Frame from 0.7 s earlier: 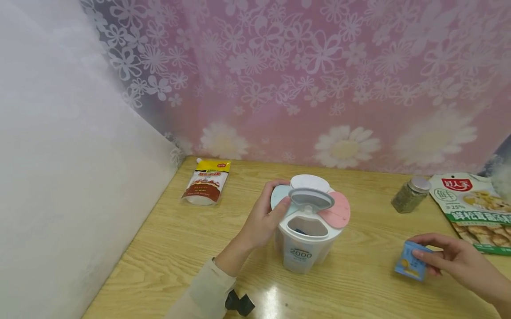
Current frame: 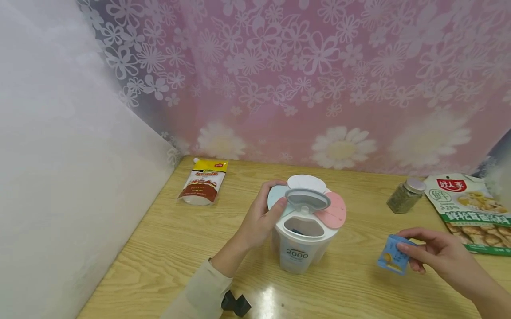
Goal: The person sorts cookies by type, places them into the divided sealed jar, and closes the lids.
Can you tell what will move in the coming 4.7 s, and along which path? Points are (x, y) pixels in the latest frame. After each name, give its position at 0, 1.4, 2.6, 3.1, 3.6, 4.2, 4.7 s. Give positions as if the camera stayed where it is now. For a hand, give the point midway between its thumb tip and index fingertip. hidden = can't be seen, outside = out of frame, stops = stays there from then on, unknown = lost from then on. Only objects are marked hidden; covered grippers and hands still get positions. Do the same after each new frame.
small blue cookie packet: (395, 254) (358, 245) (302, 224) (299, 225) (299, 225) hidden hidden
grey flip lid of the divided jar: (307, 198) (307, 198) (307, 198) (307, 198) (306, 213) (304, 223) (303, 223)
left hand: (292, 192) (291, 191) (292, 191) (292, 191) (290, 189) (299, 200) (298, 203)
right hand: (402, 241) (369, 228) (317, 213) (333, 201) (334, 223) (324, 205) (320, 212)

